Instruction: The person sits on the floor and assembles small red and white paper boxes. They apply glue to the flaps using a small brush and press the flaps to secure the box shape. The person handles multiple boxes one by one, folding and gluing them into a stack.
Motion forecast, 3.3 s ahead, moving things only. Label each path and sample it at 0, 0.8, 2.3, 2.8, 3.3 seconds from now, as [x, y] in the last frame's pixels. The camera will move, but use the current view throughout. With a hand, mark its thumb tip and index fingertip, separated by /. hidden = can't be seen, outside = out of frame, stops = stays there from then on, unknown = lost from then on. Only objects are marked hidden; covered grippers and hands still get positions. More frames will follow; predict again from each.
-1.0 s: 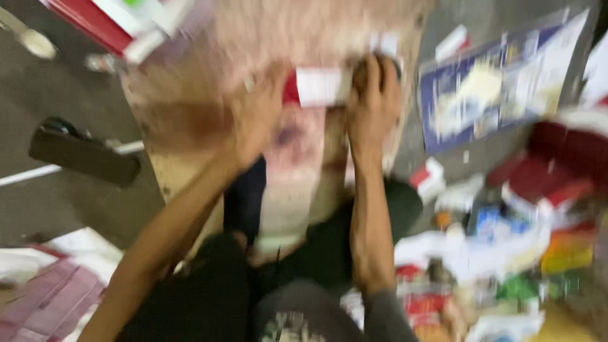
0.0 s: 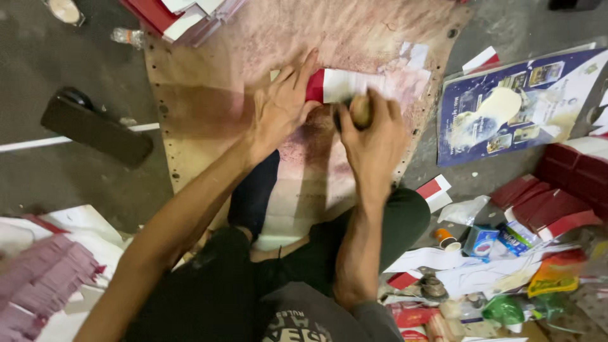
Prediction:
dark brush with wooden handle: [358, 111] [391, 82] [415, 110] [355, 63] [361, 95]
left hand: [312, 105]/[307, 51] [318, 105]/[311, 55] [312, 104]/[341, 89] [317, 102]/[323, 52] [314, 105]/[320, 72]
right hand: [339, 102]/[364, 81] [377, 89]/[394, 63] [395, 92]/[419, 86] [355, 66]/[386, 48] [368, 102]/[395, 91]

